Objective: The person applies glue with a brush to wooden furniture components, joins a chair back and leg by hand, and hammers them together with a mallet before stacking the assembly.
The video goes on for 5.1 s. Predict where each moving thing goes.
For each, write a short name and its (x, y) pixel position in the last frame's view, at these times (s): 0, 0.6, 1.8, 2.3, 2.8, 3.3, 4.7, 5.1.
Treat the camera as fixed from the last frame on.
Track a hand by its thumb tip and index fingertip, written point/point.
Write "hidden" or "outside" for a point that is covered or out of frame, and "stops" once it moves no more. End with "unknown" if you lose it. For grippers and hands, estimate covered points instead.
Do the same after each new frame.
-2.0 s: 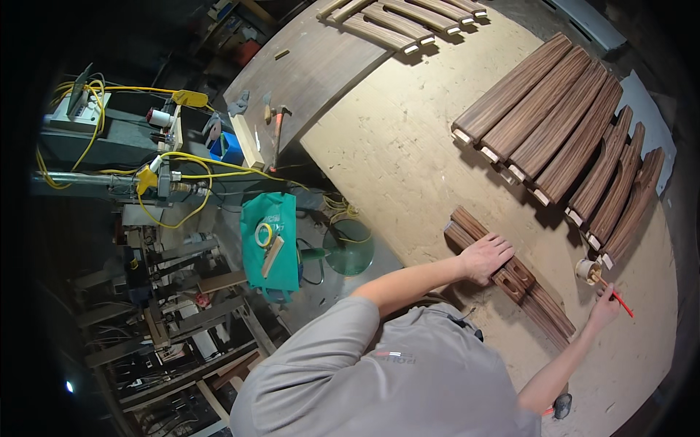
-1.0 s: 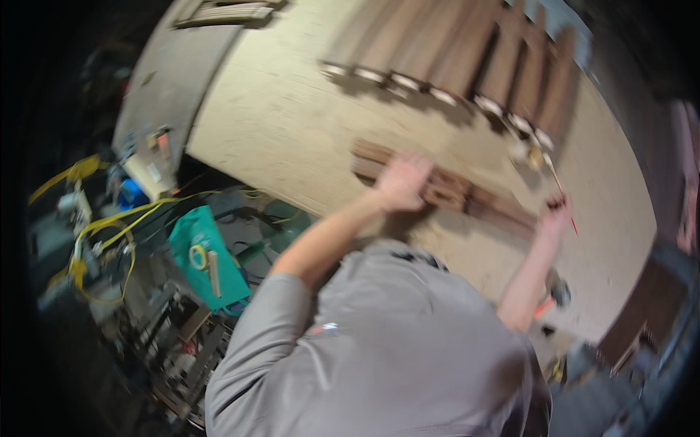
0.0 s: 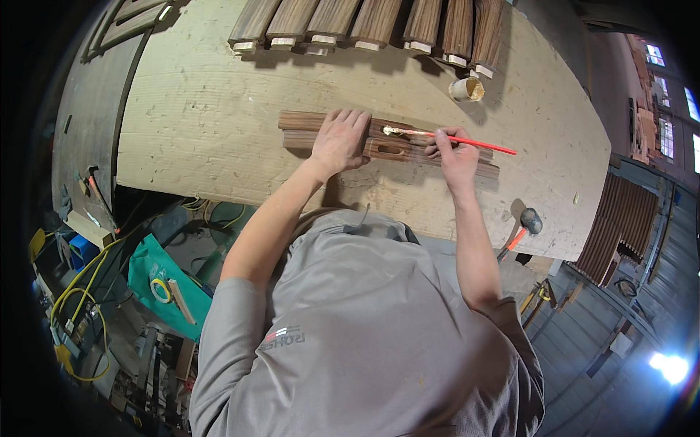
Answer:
red-handled glue brush: (451, 139) hidden (493, 106) (509, 116) (507, 101) (513, 104) (455, 155) (459, 155)
wooden chair leg with mortise: (390, 151) (409, 154) (383, 153) (382, 153) (383, 154) (387, 153) (398, 144) (397, 144)
wooden chair leg with mortise: (390, 129) (413, 133) (385, 133) (385, 134) (385, 135) (388, 134) (399, 125) (399, 125)
right hand: (440, 131)/(438, 133) (397, 138)/(398, 132) (480, 96)/(480, 98) (496, 103)/(493, 105) (491, 93)/(490, 102) (497, 97)/(493, 97) (458, 148)/(456, 153) (446, 148)/(445, 151)

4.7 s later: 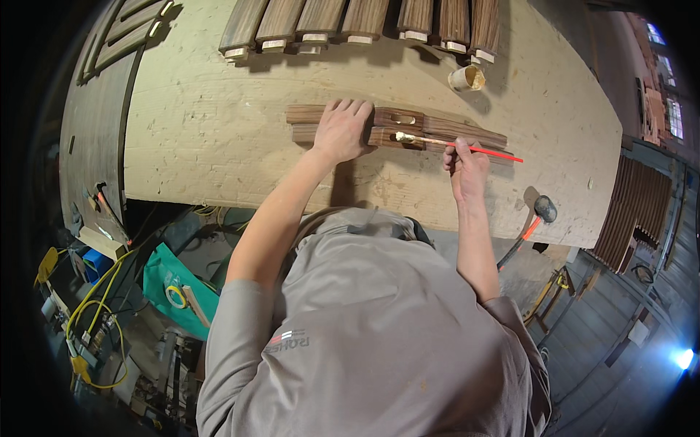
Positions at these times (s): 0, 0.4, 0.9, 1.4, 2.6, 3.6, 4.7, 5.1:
red-handled glue brush: (459, 146) (463, 146) (438, 149) (461, 147) (514, 162) (362, 161) (322, 150) (367, 157)
wooden chair leg with mortise: (400, 139) (399, 139) (397, 137) (400, 141) (393, 123) stops
wooden chair leg with mortise: (400, 119) (400, 118) (401, 118) (401, 123) (400, 92) stops
curved wooden chair back slat: (243, 22) (243, 22) (243, 22) (243, 22) outside (272, 63) (236, 74) (236, 73)
left hand: (373, 144)/(370, 104) (372, 142)/(371, 105) (377, 140)/(369, 107) (379, 144)/(370, 104) (232, 51)/(218, 50) (276, 101)/(285, 101) (216, 95)/(256, 73) (219, 95)/(257, 76)
right hand: (462, 138)/(461, 144) (450, 139)/(449, 143) (425, 142)/(428, 143) (452, 136)/(456, 141) (524, 158)/(518, 163) (332, 150)/(340, 152) (300, 139)/(306, 152) (355, 144)/(356, 156)

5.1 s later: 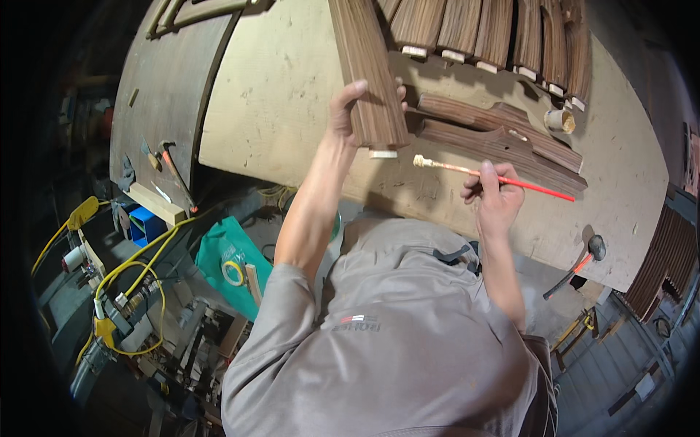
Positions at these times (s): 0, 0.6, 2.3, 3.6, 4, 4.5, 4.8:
red-handled glue brush: (494, 178) (570, 191) (580, 165) (583, 168) (592, 171) (602, 174) (602, 143)
curved wooden chair back slat: (366, 63) (156, 114) (419, 185) (415, 222) (424, 215) (424, 201) (445, 204)
left hand: (359, 81)/(390, 74) (163, 149)/(193, 112) (388, 224)/(361, 180) (335, 248)/(401, 247) (337, 244)/(402, 246) (339, 244)/(393, 227) (388, 254)/(384, 198)
right hand: (487, 165)/(484, 175) (571, 180)/(566, 188) (543, 145)/(548, 149) (554, 155)/(551, 149) (559, 158)/(556, 153) (591, 163)/(588, 164) (585, 137)/(585, 141)

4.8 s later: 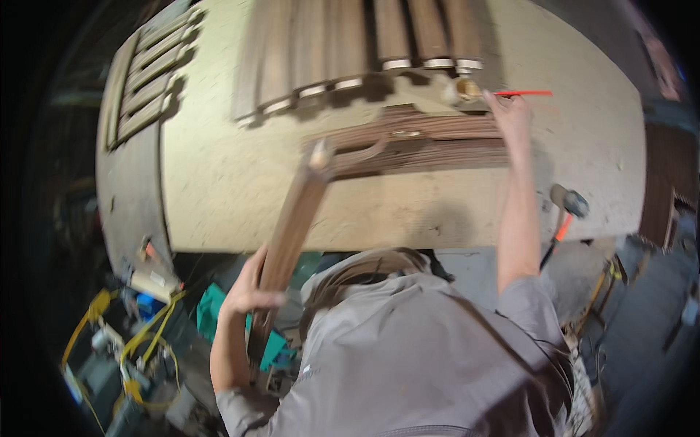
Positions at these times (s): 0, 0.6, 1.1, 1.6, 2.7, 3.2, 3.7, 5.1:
red-handled glue brush: (509, 94) (498, 65) stops
curved wooden chair back slat: (284, 249) (158, 162) (205, 126) (382, 67) (584, 112) (609, 127) (556, 92) (529, 91)
left hand: (281, 294)/(282, 247) (225, 95)/(178, 52) (310, 132)/(312, 62) (303, 17)/outside (391, 118)/(380, 85) (395, 173)/(387, 150) (392, 166)/(384, 143) (393, 163)/(383, 137)
right hand: (493, 96)/(499, 101) (442, 180)/(440, 178) (454, 164)/(480, 119) (391, 103)/(425, 58) (616, 99)/(637, 86) unknown

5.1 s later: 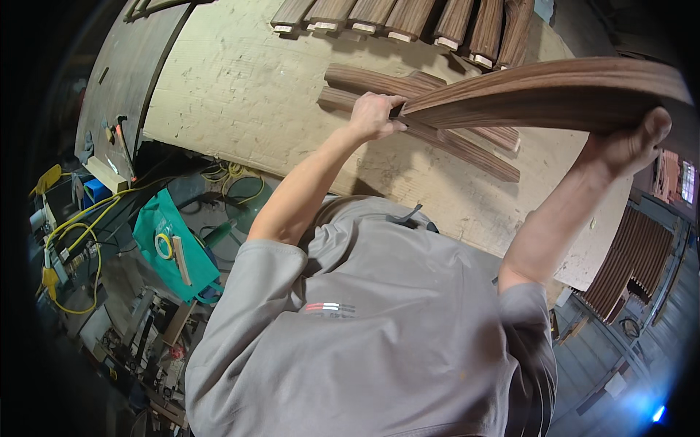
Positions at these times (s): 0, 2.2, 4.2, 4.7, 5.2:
orange-handled rubber mallet: hidden (544, 250) hidden hidden (537, 217)
wooden chair leg with mortise: (416, 128) (450, 147) stops
right hand: (658, 106)/(650, 76) (530, 248)/(528, 251) (576, 332)/(582, 327) (615, 301)/(615, 301) (528, 222)/(535, 220)

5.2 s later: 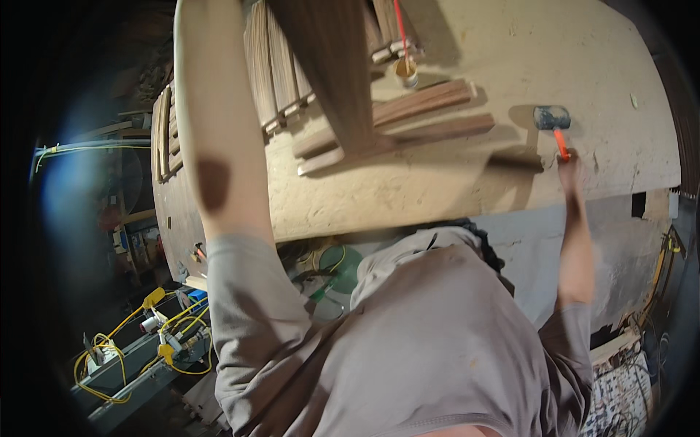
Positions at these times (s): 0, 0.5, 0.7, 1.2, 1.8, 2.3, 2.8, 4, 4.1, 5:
orange-handled rubber mallet: (560, 142) (561, 165) stops
wooden chair leg with mortise: (392, 110) (403, 99) (400, 112) outside hidden hidden hidden hidden hidden hidden
right hand: (560, 153)/(567, 146) (424, 112)/(423, 95) (426, 116)/(422, 102) (480, 33)/outside unknown

